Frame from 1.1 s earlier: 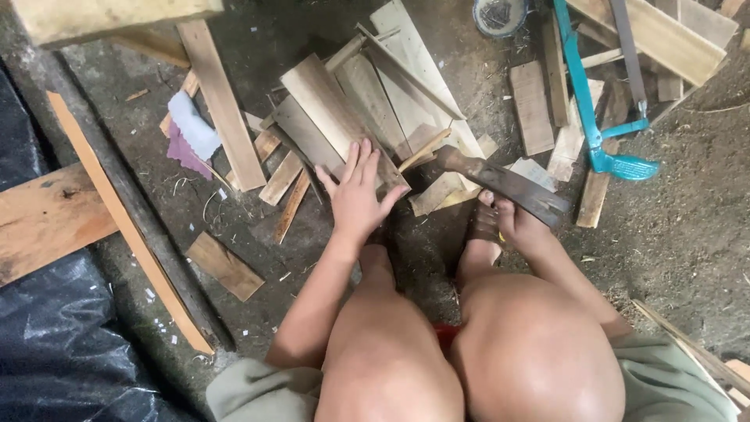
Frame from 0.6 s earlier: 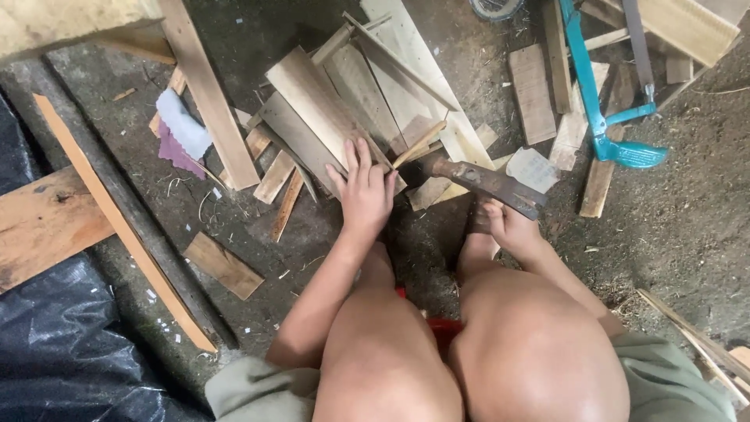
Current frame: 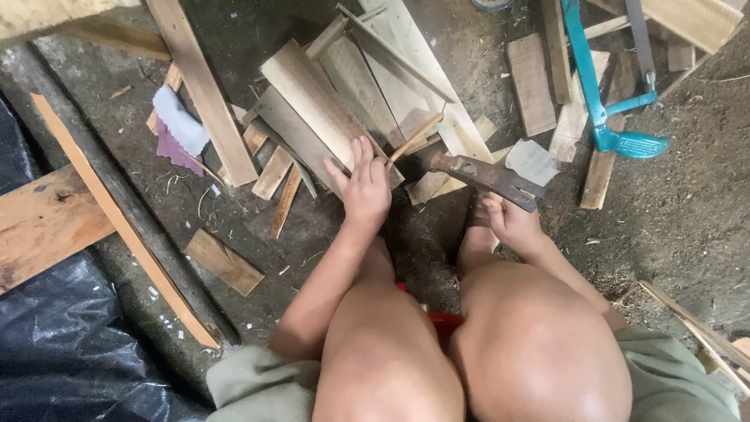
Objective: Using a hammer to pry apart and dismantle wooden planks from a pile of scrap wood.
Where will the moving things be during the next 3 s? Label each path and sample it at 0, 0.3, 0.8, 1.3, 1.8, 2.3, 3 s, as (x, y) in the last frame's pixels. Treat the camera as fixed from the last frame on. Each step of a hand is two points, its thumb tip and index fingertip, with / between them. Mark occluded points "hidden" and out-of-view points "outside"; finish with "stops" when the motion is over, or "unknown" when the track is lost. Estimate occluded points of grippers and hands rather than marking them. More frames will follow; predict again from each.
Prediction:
rusty claw hammer: (484, 177) (483, 177) (482, 178) (481, 179) (473, 176) (460, 214) (496, 183)
left hand: (390, 162)/(381, 164) (392, 166)/(380, 163) (387, 169)/(386, 168) (384, 166)/(382, 168) (398, 180)/(380, 156) (396, 192)/(370, 141) (399, 192)/(364, 138)
right hand: (486, 200)/(488, 205) (484, 200)/(486, 203) (483, 199)/(484, 200) (485, 202)/(484, 199) (481, 199)/(483, 201) (472, 200)/(464, 203) (490, 202)/(491, 195)

